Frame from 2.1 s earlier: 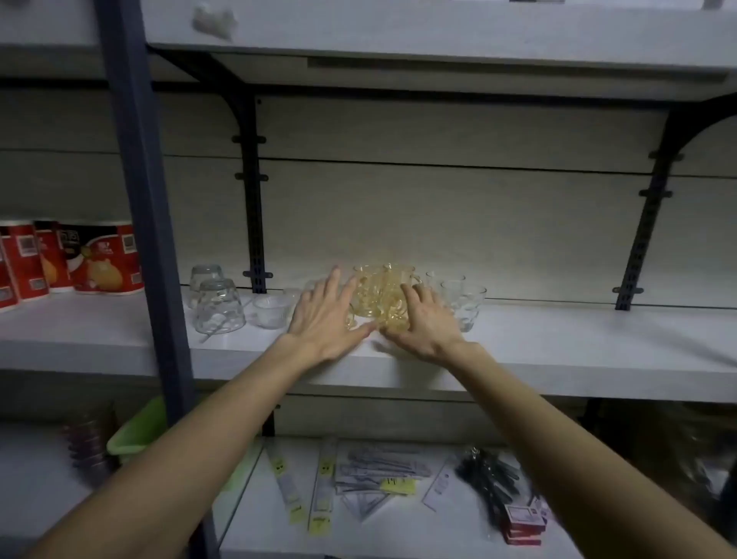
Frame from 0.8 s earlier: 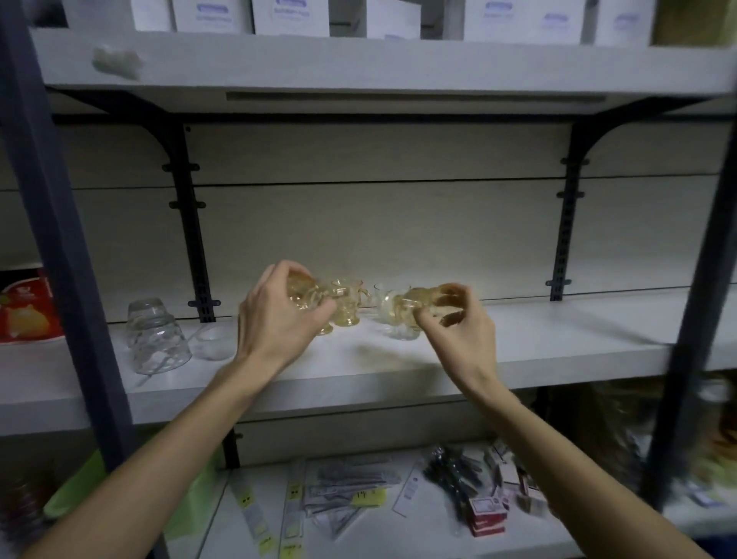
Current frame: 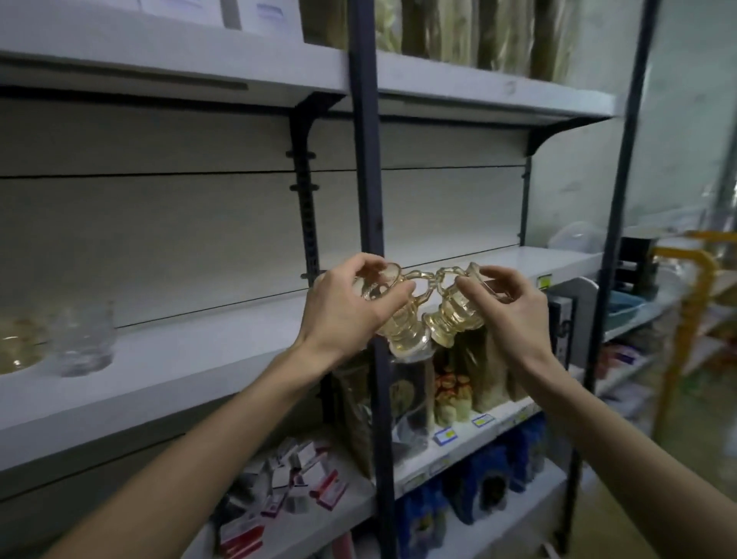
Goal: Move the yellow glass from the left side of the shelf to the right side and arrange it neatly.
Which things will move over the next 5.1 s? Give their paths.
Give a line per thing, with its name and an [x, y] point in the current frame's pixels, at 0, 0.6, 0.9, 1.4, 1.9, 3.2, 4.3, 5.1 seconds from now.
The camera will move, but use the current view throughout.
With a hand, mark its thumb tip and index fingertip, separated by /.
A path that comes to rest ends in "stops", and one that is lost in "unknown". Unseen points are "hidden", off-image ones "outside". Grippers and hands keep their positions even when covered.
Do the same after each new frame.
yellow footed glass cup: [397, 313] [478, 269] [486, 257] [472, 257] [473, 251] hidden hidden hidden
yellow footed glass cup: [458, 307] [538, 277] [534, 258] [513, 251] [503, 245] hidden hidden hidden
yellow footed glass cup: [16, 343] [16, 343] [16, 343] [16, 343] [16, 343] [16, 343] outside [92, 263]
left hand: [412, 282]/[393, 269] [499, 238]/[473, 242] [508, 232]/[482, 229] [488, 240]/[470, 237] [496, 228]/[463, 218] [115, 409]/[22, 383] outside outside
right hand: [458, 279]/[475, 267] [548, 250]/[548, 264] [530, 235]/[545, 240] [506, 239]/[517, 232] [501, 232]/[510, 222] [202, 370]/[193, 324] outside [55, 269]/[112, 229]

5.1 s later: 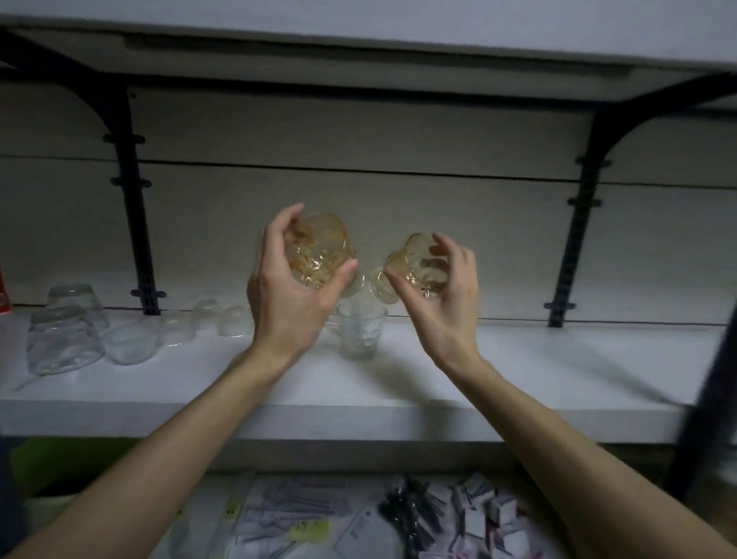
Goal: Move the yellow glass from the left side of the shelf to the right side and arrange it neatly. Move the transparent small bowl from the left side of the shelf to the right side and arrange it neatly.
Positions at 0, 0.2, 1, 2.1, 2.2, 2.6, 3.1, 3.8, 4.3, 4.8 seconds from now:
yellow footed glass cup: [320, 250] [500, 295] outside outside outside stops
yellow footed glass cup: [415, 267] [646, 330] outside outside stops
small clear ribbed bowl: [131, 342] [131, 342] [131, 342] [131, 342] [131, 342] [131, 342] [131, 342] [131, 342] [131, 342] [147, 330]
left hand: [354, 262]/[302, 211] [551, 312]/[491, 247] outside outside outside outside [657, 525]/[551, 465] [204, 430]/[137, 391] [156, 340]/[124, 301] [155, 345]/[145, 306]
right hand: [388, 269]/[432, 235] [615, 327]/[667, 285] outside outside outside outside outside/[638, 437] [220, 416]/[224, 351] [166, 339]/[169, 296] [164, 350]/[180, 319]

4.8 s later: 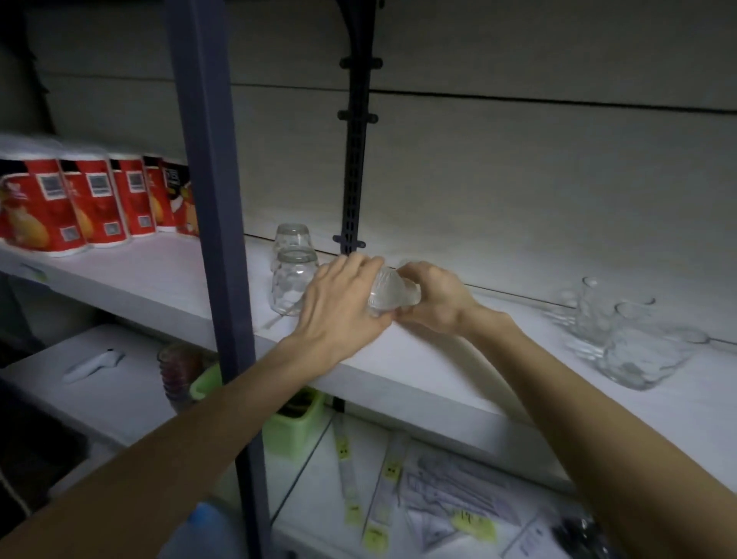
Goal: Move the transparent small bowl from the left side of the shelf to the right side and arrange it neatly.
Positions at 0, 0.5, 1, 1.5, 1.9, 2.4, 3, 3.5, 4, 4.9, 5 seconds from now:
small clear ribbed bowl: [382, 290] [423, 261] outside hidden hidden hidden hidden hidden hidden hidden hidden
small clear ribbed bowl: [408, 293] [534, 297] hidden hidden hidden hidden hidden hidden hidden hidden hidden
left hand: [389, 309]/[379, 263] [459, 278]/[418, 224] outside unknown
right hand: [386, 313]/[396, 279] [514, 314]/[541, 276] unknown

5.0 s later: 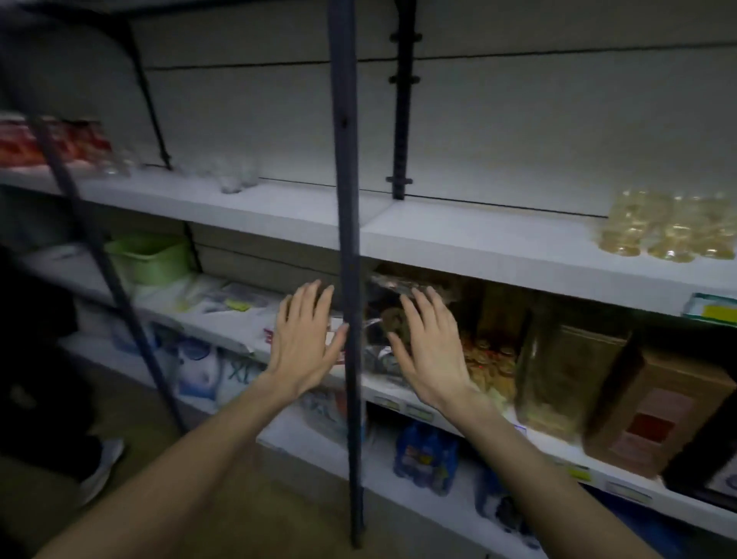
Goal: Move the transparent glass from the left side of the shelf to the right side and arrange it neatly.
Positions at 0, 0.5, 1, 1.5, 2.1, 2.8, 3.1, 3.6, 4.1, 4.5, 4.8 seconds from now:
clear dimpled glass mug: hidden [106, 162] [106, 162] [106, 162] [113, 163] [120, 147] [148, 182] [251, 291] [379, 367] [567, 353] [697, 257]
clear dimpled glass mug: hidden [126, 157] [126, 157] [126, 157] [125, 154] [137, 134] [187, 171] [289, 307] [425, 430] [660, 401] outside
left hand: [343, 322]/[326, 292] [191, 276]/[170, 249] [128, 186]/[108, 168] [112, 161]/[89, 140] [119, 162]/[101, 145] [121, 144]/[110, 130] [143, 185]/[148, 162] [243, 295]/[260, 263] [382, 371]/[392, 333] [584, 359]/[584, 309] [736, 252]/[704, 211]
right hand: [393, 330]/[406, 298] [212, 272]/[223, 242] [150, 185]/[162, 164] [128, 158]/[130, 139] [118, 156]/[129, 145] [126, 128]/[155, 122] [168, 164]/[196, 165] [271, 294]/[300, 295] [410, 405]/[456, 427] [654, 377]/[710, 395] outside

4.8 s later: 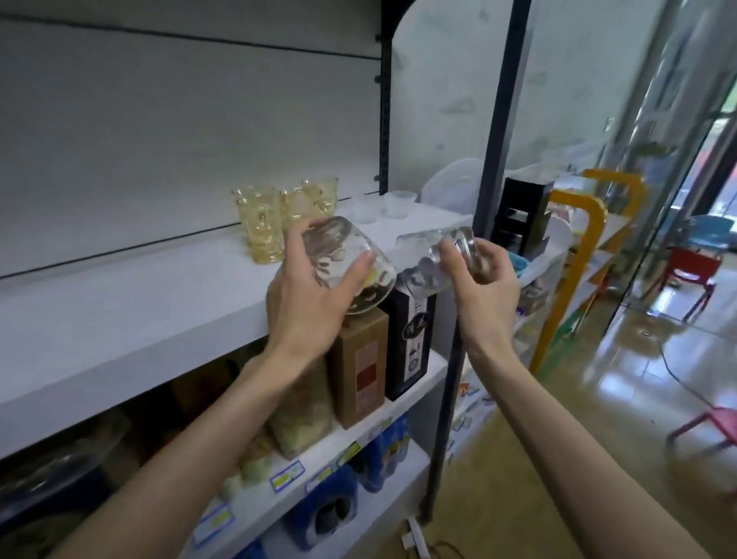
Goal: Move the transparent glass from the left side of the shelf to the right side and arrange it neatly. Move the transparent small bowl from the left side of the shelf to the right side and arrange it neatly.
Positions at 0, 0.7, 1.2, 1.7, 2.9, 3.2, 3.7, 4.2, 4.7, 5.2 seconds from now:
clear dimpled glass mug: [349, 264] [106, 270] [36, 275] [60, 275] [45, 293] stops
clear dimpled glass mug: [436, 260] [203, 227] [158, 248] [148, 261] stops
left hand: [375, 253]/[327, 216] [114, 230]/[108, 270] [44, 247]/[12, 273] [52, 248]/[36, 273] outside unknown
right hand: [443, 242]/[460, 242] [191, 257]/[217, 212] [136, 269]/[177, 215] [120, 285]/[170, 221] [38, 356]/[57, 276] outside unknown

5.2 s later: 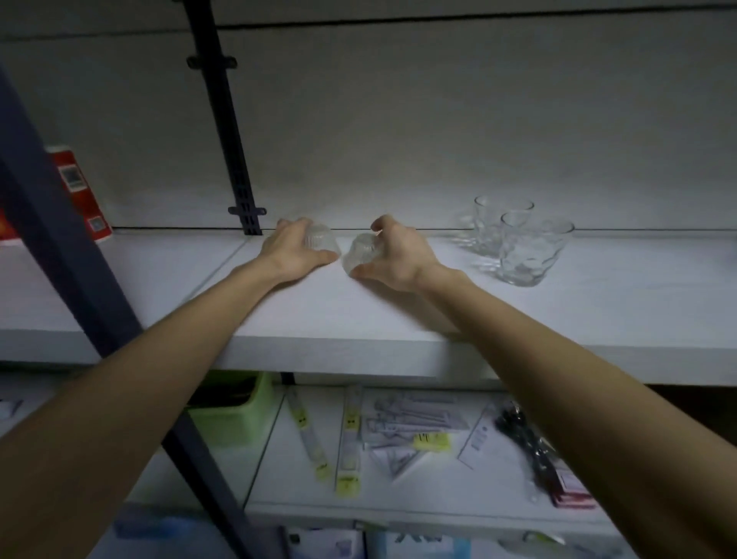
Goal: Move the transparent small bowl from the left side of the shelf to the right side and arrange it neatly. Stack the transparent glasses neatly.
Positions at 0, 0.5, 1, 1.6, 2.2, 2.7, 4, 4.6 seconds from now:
small clear ribbed bowl: [319, 240] [480, 241] outside outside outside outside hidden hidden
small clear ribbed bowl: [363, 254] [626, 298] outside outside outside outside hidden hidden
left hand: [337, 256]/[314, 225] [521, 264]/[466, 214] outside outside outside outside outside [456, 257]/[423, 204]
right hand: [351, 270]/[374, 232] [611, 325]/[650, 262] outside outside outside outside outside [548, 253]/[570, 190]

